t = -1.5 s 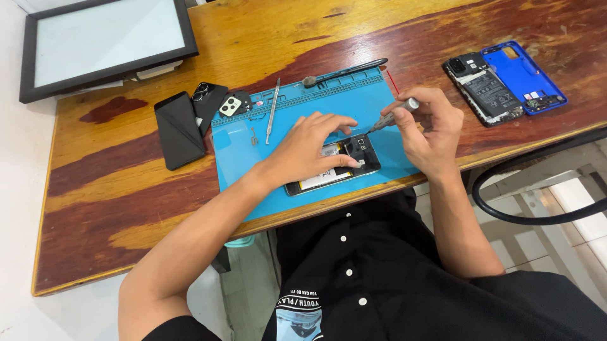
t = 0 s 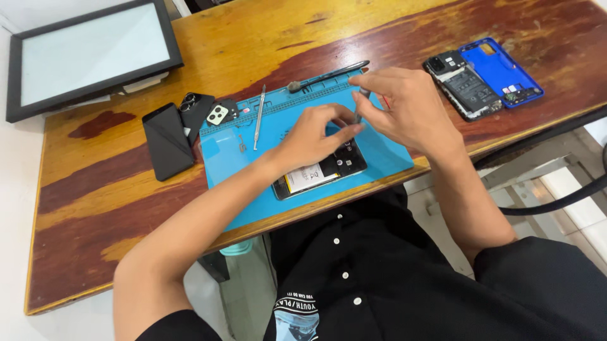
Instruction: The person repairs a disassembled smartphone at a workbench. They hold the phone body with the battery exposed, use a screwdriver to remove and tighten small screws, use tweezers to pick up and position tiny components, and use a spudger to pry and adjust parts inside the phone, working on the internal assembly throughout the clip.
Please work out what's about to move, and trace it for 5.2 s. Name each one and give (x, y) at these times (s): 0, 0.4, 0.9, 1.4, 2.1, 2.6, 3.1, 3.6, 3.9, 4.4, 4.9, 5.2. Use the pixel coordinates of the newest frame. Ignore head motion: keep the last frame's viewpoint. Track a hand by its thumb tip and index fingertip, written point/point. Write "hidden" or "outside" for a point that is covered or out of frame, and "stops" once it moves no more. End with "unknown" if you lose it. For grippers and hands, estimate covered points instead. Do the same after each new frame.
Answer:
silver precision screwdriver: (361, 107) (356, 126) (354, 129) (352, 132) (354, 125) hidden hidden hidden (355, 127) stops
left hand: (361, 135)/(357, 125) (358, 135)/(359, 126) (361, 128)/(355, 120) (367, 140)/(357, 118) (364, 138)/(352, 114) (362, 131)/(358, 121) (369, 130)/(359, 121) (371, 129)/(359, 116) (361, 126)/(362, 120) (364, 131)/(359, 115) (371, 122)/(366, 115) (372, 131)/(361, 118)
right hand: (355, 96)/(354, 79) (311, 98)/(326, 99) (303, 95)/(324, 113) (296, 120)/(308, 124) (302, 103)/(299, 111) (303, 107)/(302, 118) (304, 107)/(306, 120) (300, 103)/(300, 119) (313, 96)/(313, 111) (302, 112)/(306, 121) (314, 98)/(305, 105) (313, 95)/(305, 105)

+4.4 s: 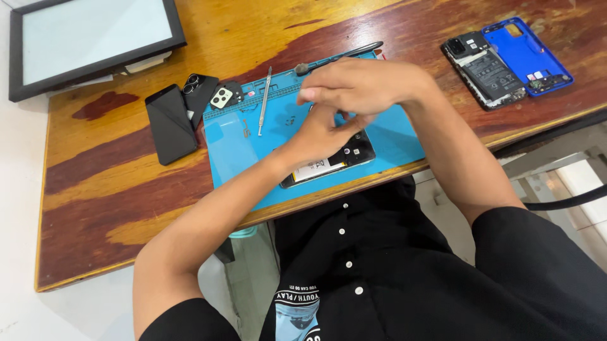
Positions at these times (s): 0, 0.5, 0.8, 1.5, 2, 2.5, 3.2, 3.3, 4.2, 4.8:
left hand: (372, 118)/(368, 102) (380, 110)/(376, 101) (381, 119)/(370, 104) (373, 105)/(376, 105) (378, 110)/(359, 107) (382, 123)/(386, 110) (376, 122)/(364, 96) (376, 128)/(366, 106) (378, 118)/(360, 101) (387, 128)/(364, 113)
right hand: (308, 97)/(312, 106) (320, 82)/(311, 89) (319, 79)/(311, 89) (320, 80)/(315, 92) (320, 78)/(315, 90) (316, 83)/(308, 90) (313, 85)/(301, 89) (312, 92)/(302, 96) (310, 89)/(303, 96) (316, 79)/(309, 86)

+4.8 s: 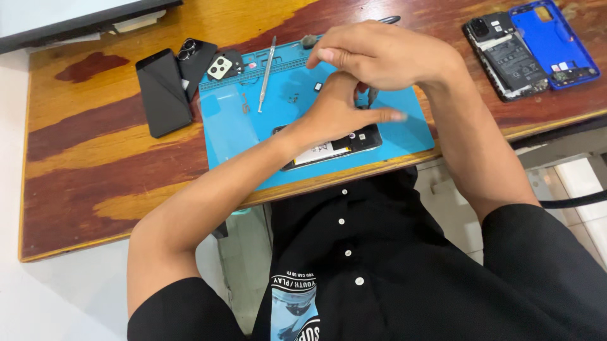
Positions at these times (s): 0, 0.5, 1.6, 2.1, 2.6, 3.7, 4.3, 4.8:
silver precision screwdriver: (373, 96) (375, 88) (346, 46) (366, 68) (390, 66) (392, 86) (390, 81) (389, 79)
left hand: (394, 114)/(371, 96) (389, 104)/(376, 86) (345, 56)/(337, 57) (360, 79)/(361, 66) (310, 108)/(316, 100) (342, 61)/(341, 77) (340, 54)/(341, 76) (337, 54)/(339, 74)
right hand: (323, 55)/(314, 62) (326, 50)/(319, 58) (370, 134)/(372, 103) (375, 107)/(380, 80) (390, 61)/(391, 56) (395, 91)/(401, 75) (392, 87)/(397, 71) (391, 84)/(396, 68)

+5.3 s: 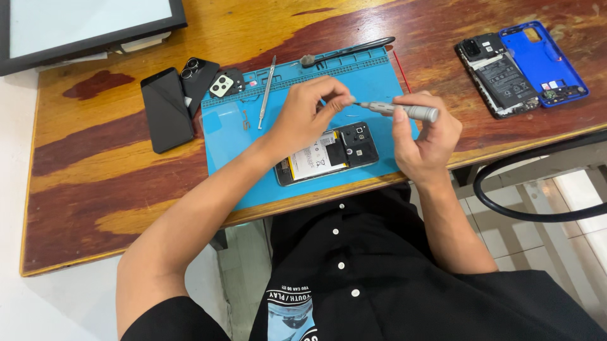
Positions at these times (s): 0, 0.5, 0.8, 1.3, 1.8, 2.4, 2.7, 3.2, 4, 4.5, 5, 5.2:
silver precision screwdriver: (394, 110) (407, 118) (404, 121) (395, 126) (384, 122) (381, 117) (380, 116) (376, 122) (370, 132) (373, 127) (399, 120) (403, 113)
left hand: (353, 102)/(351, 101) (369, 170)/(365, 141) (369, 169)/(364, 142) (371, 167)/(366, 140) (374, 137)/(377, 126) (378, 133)/(363, 124) (375, 131)/(360, 123) (376, 138)/(373, 120) (374, 150)/(365, 118) (375, 154)/(369, 121) (356, 176)/(341, 125) (357, 177)/(342, 125)
right hand: (397, 107)/(401, 99) (404, 112)/(409, 117) (399, 114)/(405, 117) (388, 121)/(396, 124) (363, 106)/(384, 37) (346, 70)/(341, 65) (348, 73)/(338, 66) (337, 94)/(323, 85) (335, 94)/(322, 86) (340, 82)/(328, 76) (412, 11)/(389, 41) (446, 6)/(413, 39)

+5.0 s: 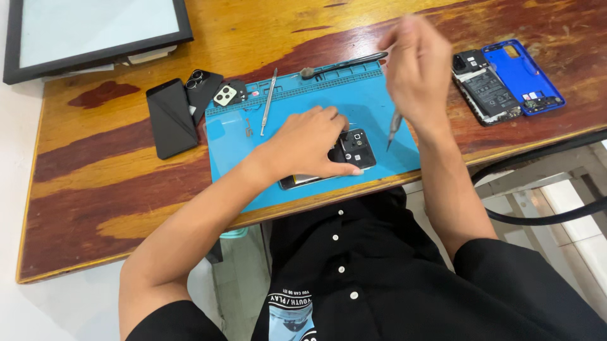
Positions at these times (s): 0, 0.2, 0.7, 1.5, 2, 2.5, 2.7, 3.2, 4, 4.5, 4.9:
silver precision screwdriver: (396, 119) (399, 113) (401, 133) (405, 161) (405, 161) (405, 161) (405, 161) (405, 161) (366, 173) (361, 189) hidden
opened smartphone with white battery: (326, 160) (327, 161) (325, 133) (320, 130) (323, 131) (313, 106) (306, 106) (298, 91) (314, 76) (316, 90) (282, 143)
left hand: (356, 176)/(340, 129) (357, 178)/(341, 129) (348, 108)/(332, 109) (335, 89)/(326, 97) (336, 90)/(328, 99) (333, 91)/(315, 91) (333, 106)/(327, 103) (316, 88)/(315, 85) (294, 36)/(298, 39) (279, 27)/(299, 46) (189, 21)/(238, 94)
right hand: (405, 21)/(384, 49) (435, 16)/(406, 47) (371, 86)/(377, 100) (364, 88)/(362, 94) (356, 93)/(357, 97) (368, 96)/(373, 96) (366, 110)/(370, 107) (361, 115)/(363, 107) (323, 109)/(332, 110) (324, 131)/(346, 140) (302, 183)/(315, 187)

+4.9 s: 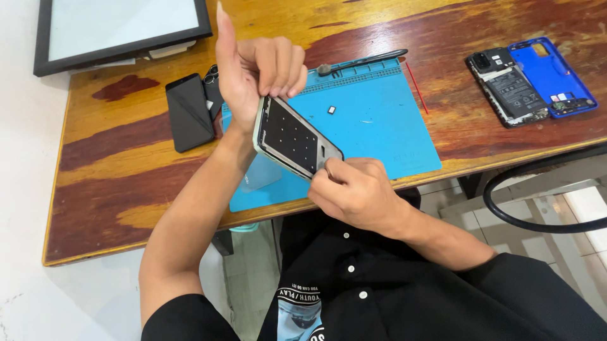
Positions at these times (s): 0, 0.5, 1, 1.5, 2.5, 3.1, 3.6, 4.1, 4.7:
silver precision screwdriver: hidden hidden hidden (365, 202) (374, 85) (380, 78) (382, 67) (377, 55) (380, 59)
opened smartphone with white battery: (297, 140) (302, 138) (294, 153) (345, 110) (336, 168) stops
left hand: (211, 19)/(255, 91) (203, 23)/(277, 85) (235, 44)/(305, 114) (310, 53)/(342, 70) (380, 155)/(378, 125) (305, 120)/(306, 110) (309, 115)/(305, 110) (304, 79)/(298, 85) (286, 146)/(288, 133)
right hand: (315, 181)/(328, 186) (320, 181)/(332, 184) (307, 190)/(310, 191) (341, 146)/(367, 156) (351, 50)/(374, 57) (377, 68)/(387, 64) (374, 62)/(384, 52) (366, 55)/(372, 49) (364, 58)/(372, 53)

